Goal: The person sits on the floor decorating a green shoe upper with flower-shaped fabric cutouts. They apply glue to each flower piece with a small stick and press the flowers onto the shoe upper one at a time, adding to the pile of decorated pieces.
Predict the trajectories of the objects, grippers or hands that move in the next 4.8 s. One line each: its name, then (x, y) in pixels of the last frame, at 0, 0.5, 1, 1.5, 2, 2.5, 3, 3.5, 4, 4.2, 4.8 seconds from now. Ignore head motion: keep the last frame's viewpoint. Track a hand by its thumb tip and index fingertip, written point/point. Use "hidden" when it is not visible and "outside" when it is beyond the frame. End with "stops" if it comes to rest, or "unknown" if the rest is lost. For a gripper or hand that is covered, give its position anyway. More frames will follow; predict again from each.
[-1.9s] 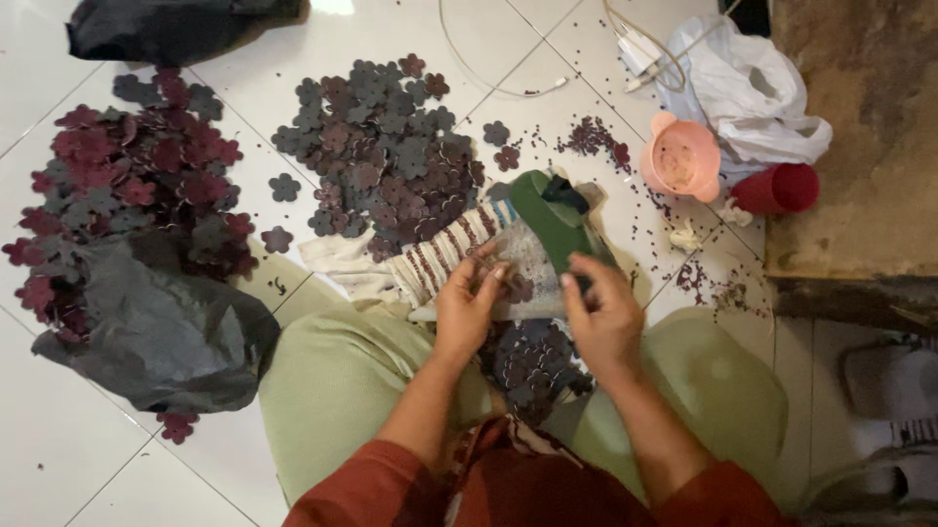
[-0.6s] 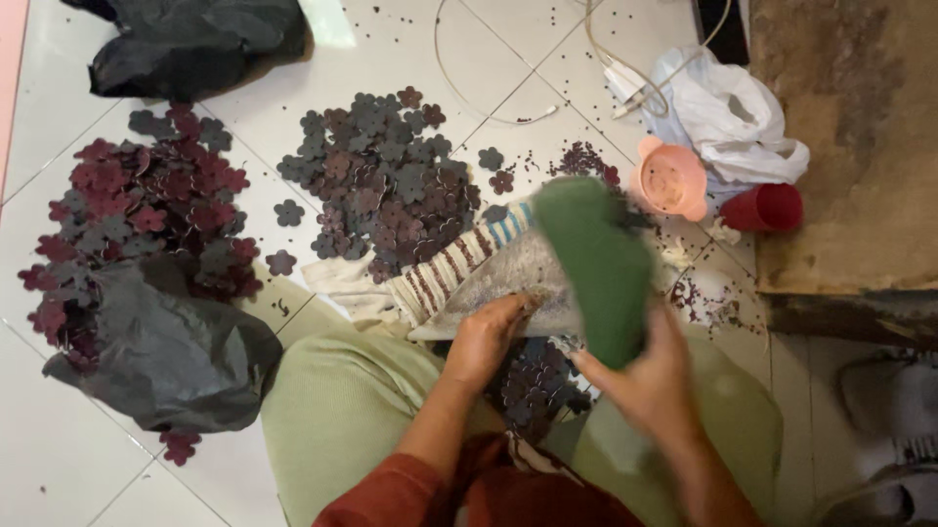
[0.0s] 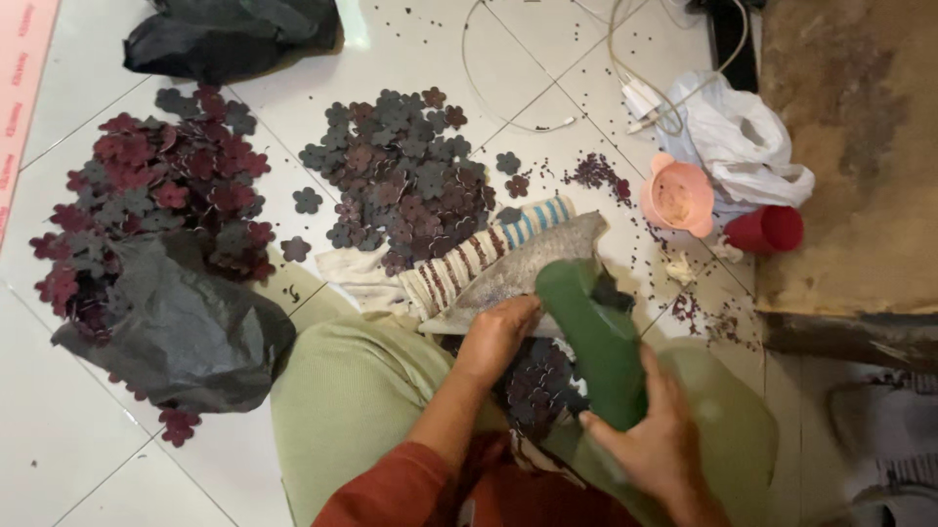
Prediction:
green plastic shoe last: (596, 344) (580, 347) (712, 483) (584, 367) (575, 295) (575, 295) (575, 295) (575, 295) (566, 283) stops
small metal punch stick: hidden hidden hidden (524, 297) (521, 298) (454, 267) (444, 266) (481, 278) (498, 286) (497, 287) (521, 302)
dark flower cutout: hidden hidden hidden hidden (526, 311) (447, 261) hidden hidden hidden hidden hidden
left hand: (533, 315)/(540, 301) (524, 323)/(528, 320) (537, 315)/(541, 302) (526, 301)/(528, 293) (520, 306)/(515, 286) (459, 268)/(448, 260) (447, 260)/(445, 241) (492, 276)/(490, 269) (510, 287)/(509, 282) (511, 287)/(510, 281) (522, 308)/(520, 295)
right hand: (590, 419)/(645, 355) (569, 413)/(628, 344) (627, 419)/(724, 345) (594, 435)/(633, 351) (565, 362)/(617, 292) (515, 405)/(513, 373) (511, 405)/(512, 387) (514, 317)/(531, 290) (566, 298)/(595, 267) (564, 299)/(593, 268) (551, 334)/(599, 268)

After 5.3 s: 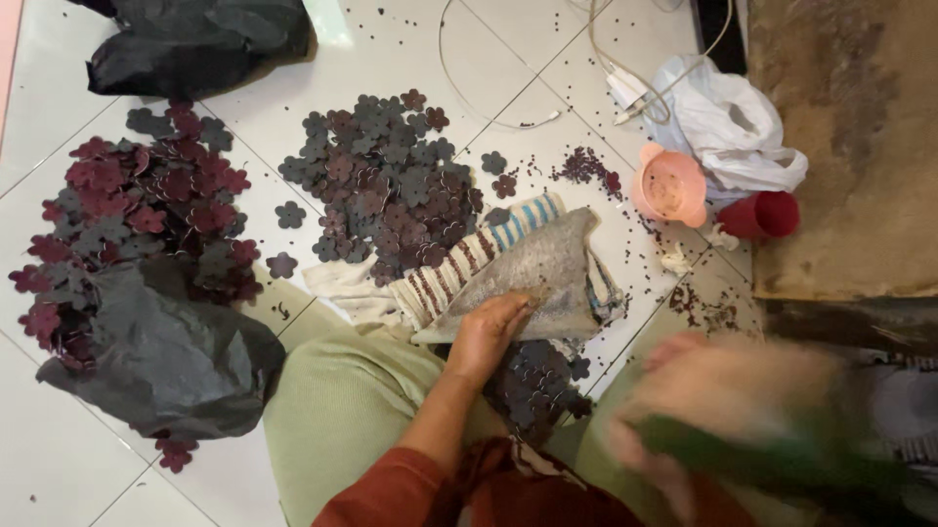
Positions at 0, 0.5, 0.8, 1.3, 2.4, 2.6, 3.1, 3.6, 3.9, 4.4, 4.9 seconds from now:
green plastic shoe last: (747, 461) (822, 425) (567, 343) (658, 385) (564, 285) (555, 277) (569, 289) stops
small metal punch stick: hidden hidden hidden hidden (508, 303) (502, 307) (400, 276) (440, 295) (462, 305) (498, 322) (502, 323)
dark flower cutout: hidden hidden hidden hidden hidden hidden hidden hidden (518, 357) (525, 330) (521, 335)
left hand: (526, 311)/(527, 297) (532, 308)/(532, 294) (526, 315)/(531, 301) (528, 310)/(529, 297) (513, 310)/(504, 285) (504, 312)/(501, 298) (406, 264)/(405, 255) (443, 271)/(447, 259) (478, 286)/(481, 285) (516, 335)/(518, 335) (513, 332)/(518, 339)
right hand: (591, 400)/(624, 332) (642, 428)/(732, 347) (562, 405)/(613, 332) (576, 405)/(628, 336) (557, 337)/(601, 273) (550, 321)/(597, 268) (505, 396)/(502, 371) (510, 387)/(508, 372) (514, 366)/(517, 356) (534, 335)/(538, 316) (533, 343)/(536, 330)

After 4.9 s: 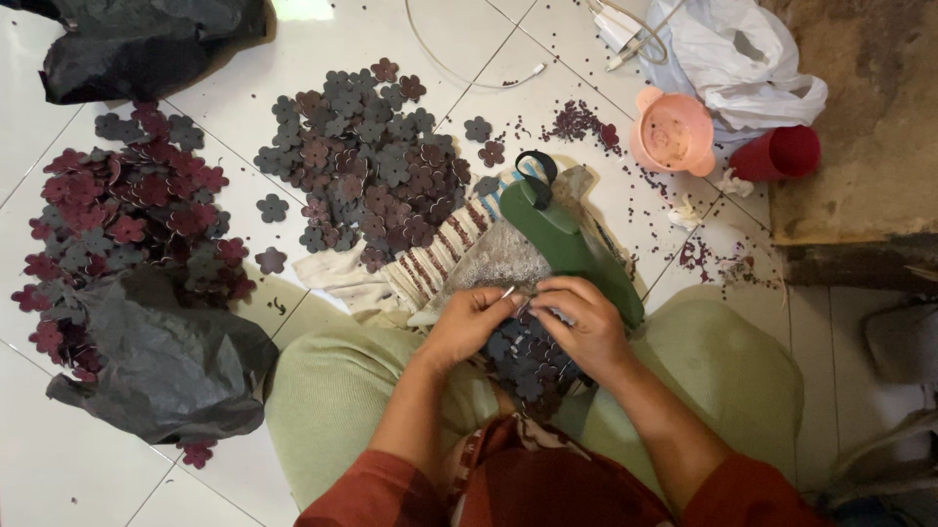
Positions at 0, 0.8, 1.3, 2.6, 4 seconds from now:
green plastic shoe last: (570, 252) (570, 252) (570, 252) (555, 247) (551, 248)
small metal punch stick: (506, 294) (506, 297) (503, 296) (488, 267) (498, 268)
left hand: (517, 302)/(523, 308) (520, 302)/(522, 313) (526, 309)/(524, 310) (494, 271)/(506, 256) (511, 271)/(516, 265)
right hand: (537, 312)/(539, 299) (524, 324)/(534, 307) (538, 310)/(540, 301) (549, 284)/(597, 225) (547, 289)/(591, 231)

